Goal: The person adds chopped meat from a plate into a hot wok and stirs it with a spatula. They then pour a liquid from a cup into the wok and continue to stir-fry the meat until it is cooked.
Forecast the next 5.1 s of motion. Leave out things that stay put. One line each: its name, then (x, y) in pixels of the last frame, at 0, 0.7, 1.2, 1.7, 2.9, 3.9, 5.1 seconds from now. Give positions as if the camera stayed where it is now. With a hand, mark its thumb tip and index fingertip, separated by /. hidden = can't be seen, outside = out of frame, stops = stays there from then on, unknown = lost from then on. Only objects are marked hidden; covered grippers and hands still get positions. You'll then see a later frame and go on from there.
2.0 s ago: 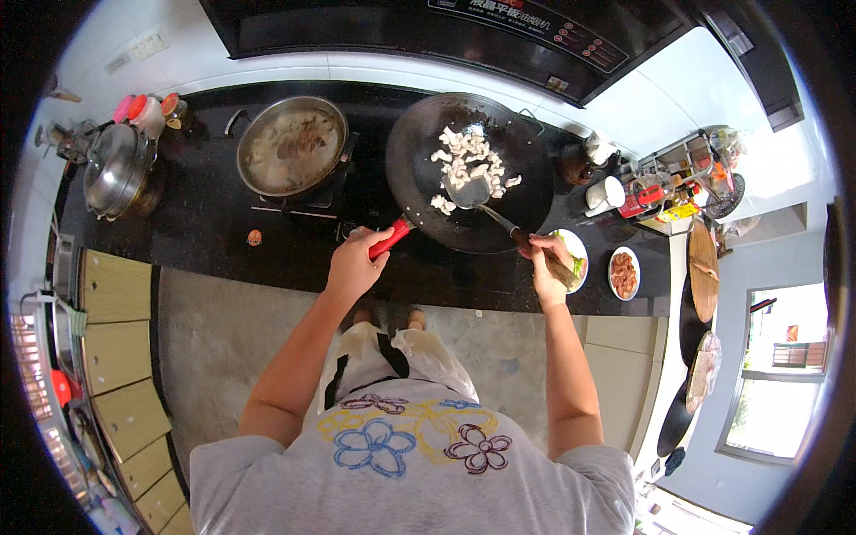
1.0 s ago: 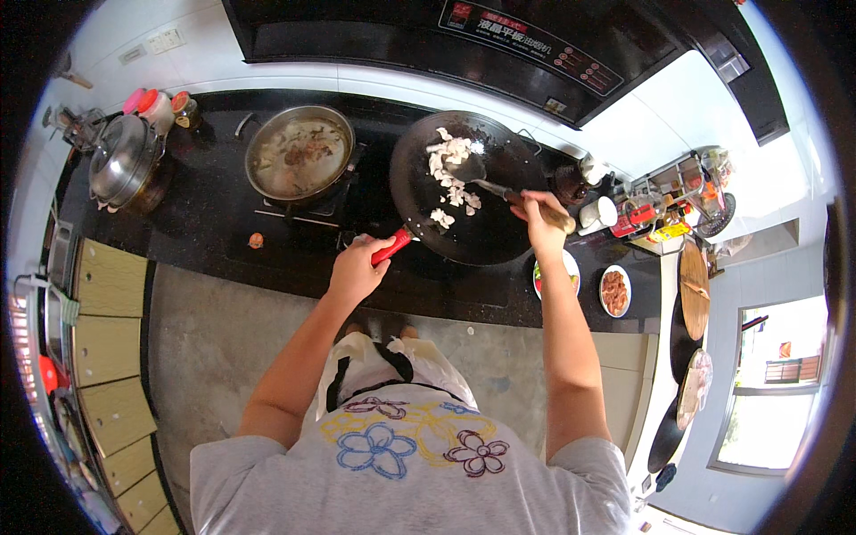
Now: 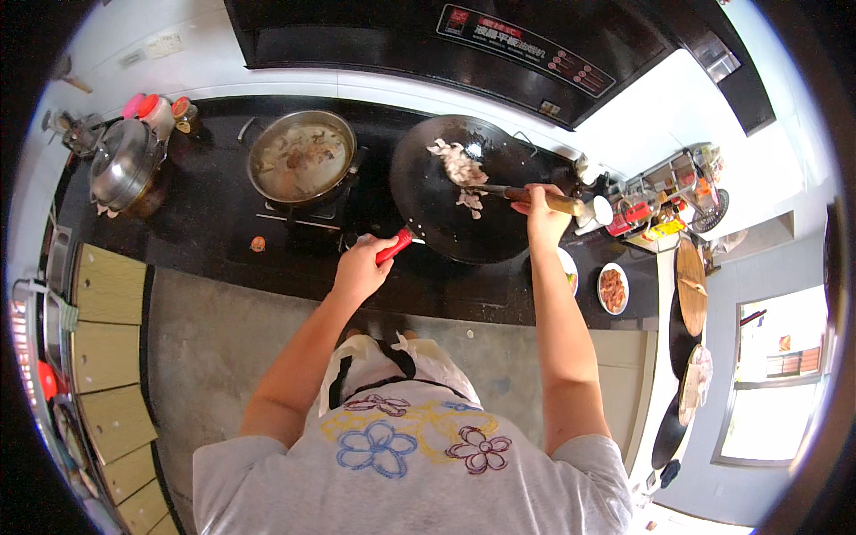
metal spatula with wooden handle: (514, 194) (505, 238) (525, 208) (493, 213) (503, 194) (516, 199) (499, 251)
right hand: (535, 185)/(530, 189) (519, 255)/(522, 254) (523, 204)/(527, 204) (512, 218)/(510, 219) (523, 200)/(520, 200) (528, 197)/(526, 198) (525, 256)/(523, 258)

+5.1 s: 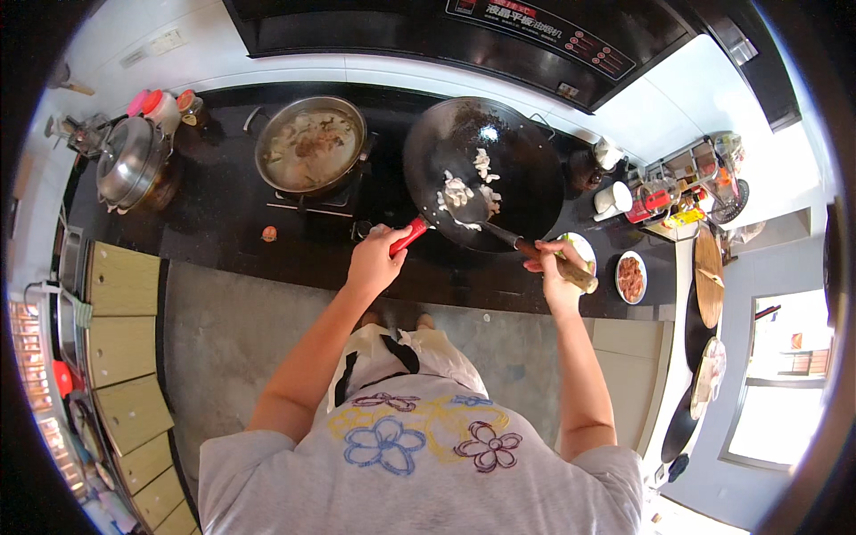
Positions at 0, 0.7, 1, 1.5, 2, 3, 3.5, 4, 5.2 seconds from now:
metal spatula with wooden handle: (516, 241) (538, 176) (533, 205) (560, 203) (543, 170) (518, 238) (548, 206) (528, 185) (492, 232)
left hand: (404, 250)/(409, 228) (404, 250)/(409, 227) (403, 251)/(408, 228) (405, 249)/(410, 227) (406, 250)/(411, 228) (400, 251)/(405, 229) (401, 247)/(393, 220) (402, 250)/(394, 234) (399, 248)/(400, 227)
right hand: (544, 246)/(541, 249) (562, 168)/(556, 168) (551, 210)/(549, 208) (581, 187)/(579, 191) (551, 172)/(551, 169) (531, 243)/(531, 244) (562, 173)/(561, 180) (545, 190)/(542, 191) (495, 278)/(500, 259)

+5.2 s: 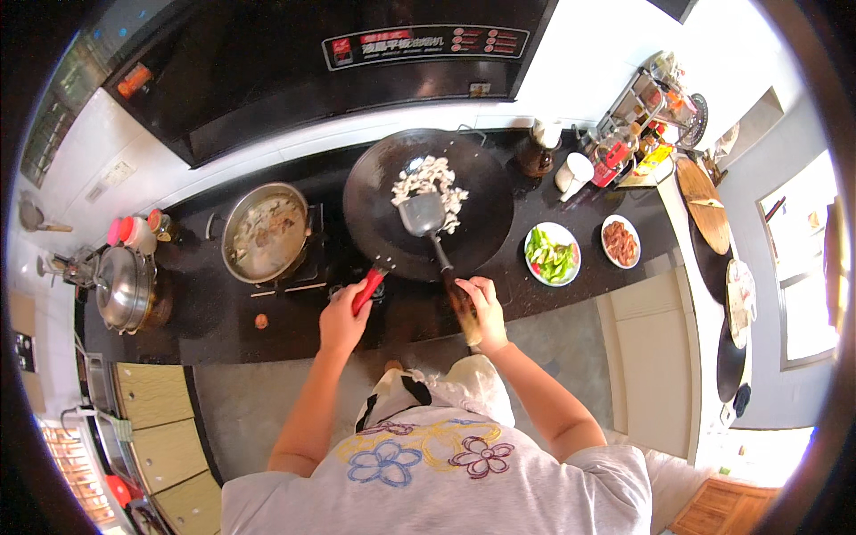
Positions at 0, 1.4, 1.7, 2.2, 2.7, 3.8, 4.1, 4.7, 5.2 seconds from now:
white patterned mug: (546, 132) (565, 189) (555, 199) (416, 231) (408, 237) (383, 209) (381, 207) (378, 222) (379, 219)
dark brown oil jug: (534, 155) (547, 210) (555, 249) (526, 264) (533, 259) (527, 268) (529, 271) (528, 276) (524, 280)
left hand: (368, 302)/(362, 283) (567, 208)/(571, 225) (543, 212)/(547, 237) (405, 258)/(411, 276) (395, 271)/(396, 275) (373, 231)/(364, 230) (371, 230)/(361, 230) (369, 245)/(359, 242) (369, 242)/(360, 238)
right hand: (468, 299)/(464, 281) (564, 225)/(556, 236) (563, 252)/(562, 269) (555, 261)/(562, 282) (562, 268)/(564, 286) (550, 287)/(548, 306) (552, 289)/(550, 309) (553, 293)/(550, 312) (548, 294)/(545, 314)

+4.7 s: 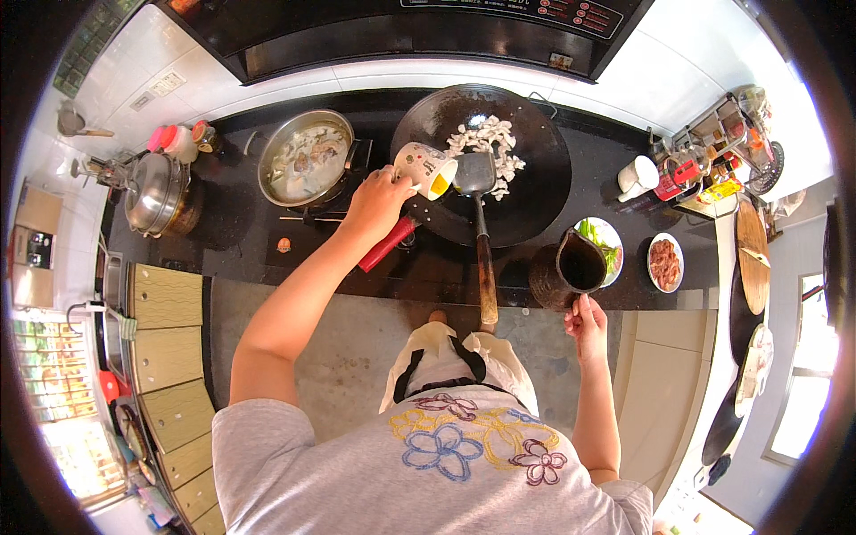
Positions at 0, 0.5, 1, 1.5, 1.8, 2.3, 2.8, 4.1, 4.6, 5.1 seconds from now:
metal spatula with wooden handle: (481, 235) (481, 235) (481, 235) (481, 235) (481, 235) (481, 235) (481, 235) (488, 219) (545, 209) (539, 148)
white patterned mug: (425, 170) (427, 168) (426, 156) (425, 166) (427, 168) (544, 195) (604, 203) (625, 132) stops
dark brown oil jug: (567, 270) (561, 273) (559, 270) (555, 271) (552, 267) (553, 262) (597, 237) (601, 150) stops
left hand: (411, 192)/(401, 186) (411, 189)/(403, 182) (410, 177)/(401, 171) (413, 181)/(404, 183) (412, 172)/(415, 191) (523, 200)/(517, 225) (598, 209)/(588, 202) (396, 246)/(392, 220) (408, 246)/(406, 222) (404, 245)/(401, 222)
right hand: (586, 293)/(577, 313) (581, 294)/(571, 313) (579, 291)/(569, 311) (575, 292)/(568, 310) (574, 286)/(567, 306) (570, 274)/(565, 296) (608, 239)/(599, 255) (477, 241)/(487, 235) (551, 193)/(555, 195) (543, 155)/(542, 143)

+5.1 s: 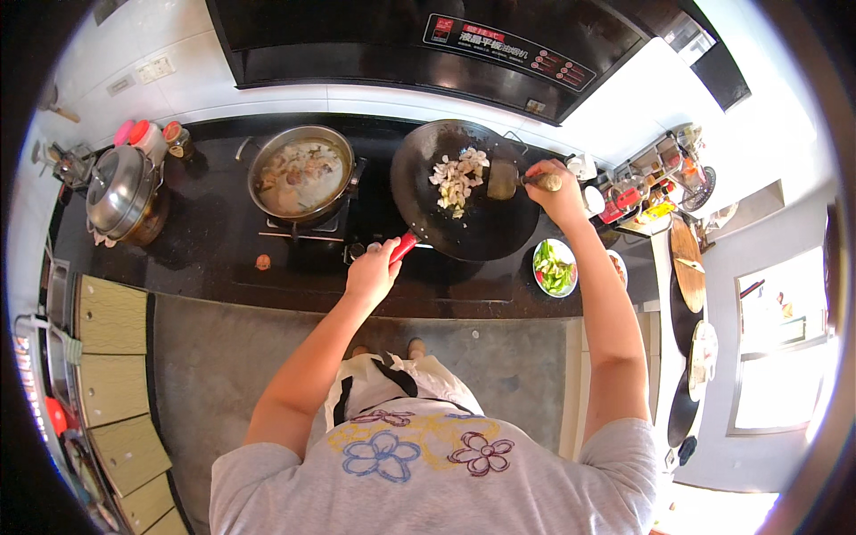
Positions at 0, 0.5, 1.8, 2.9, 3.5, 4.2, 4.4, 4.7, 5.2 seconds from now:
metal spatula with wooden handle: (527, 179) (498, 214) (519, 212) (509, 257) (503, 236) (507, 172) (503, 192) (508, 249) (535, 220)
right hand: (530, 185)/(530, 175) (509, 244)/(504, 232) (541, 188)/(540, 190) (520, 270)/(523, 268) (511, 242)/(514, 242) (514, 168)/(513, 173) (514, 185)/(513, 188) (524, 253)/(525, 254) (546, 191)/(546, 197)

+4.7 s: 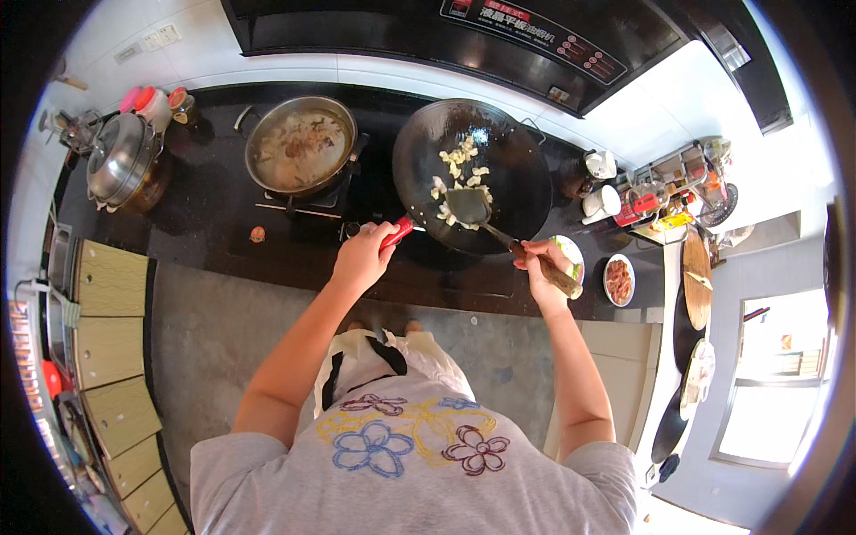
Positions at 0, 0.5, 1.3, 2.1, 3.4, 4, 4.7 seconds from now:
metal spatula with wooden handle: (511, 242) (542, 215) (502, 245) (530, 175) (512, 218) (527, 172) (506, 222)
right hand: (527, 248)/(528, 249) (557, 185)/(557, 191) (514, 249)/(516, 249) (531, 170)/(532, 172) (523, 226)/(525, 225) (538, 161)/(536, 168) (520, 223)/(520, 221)

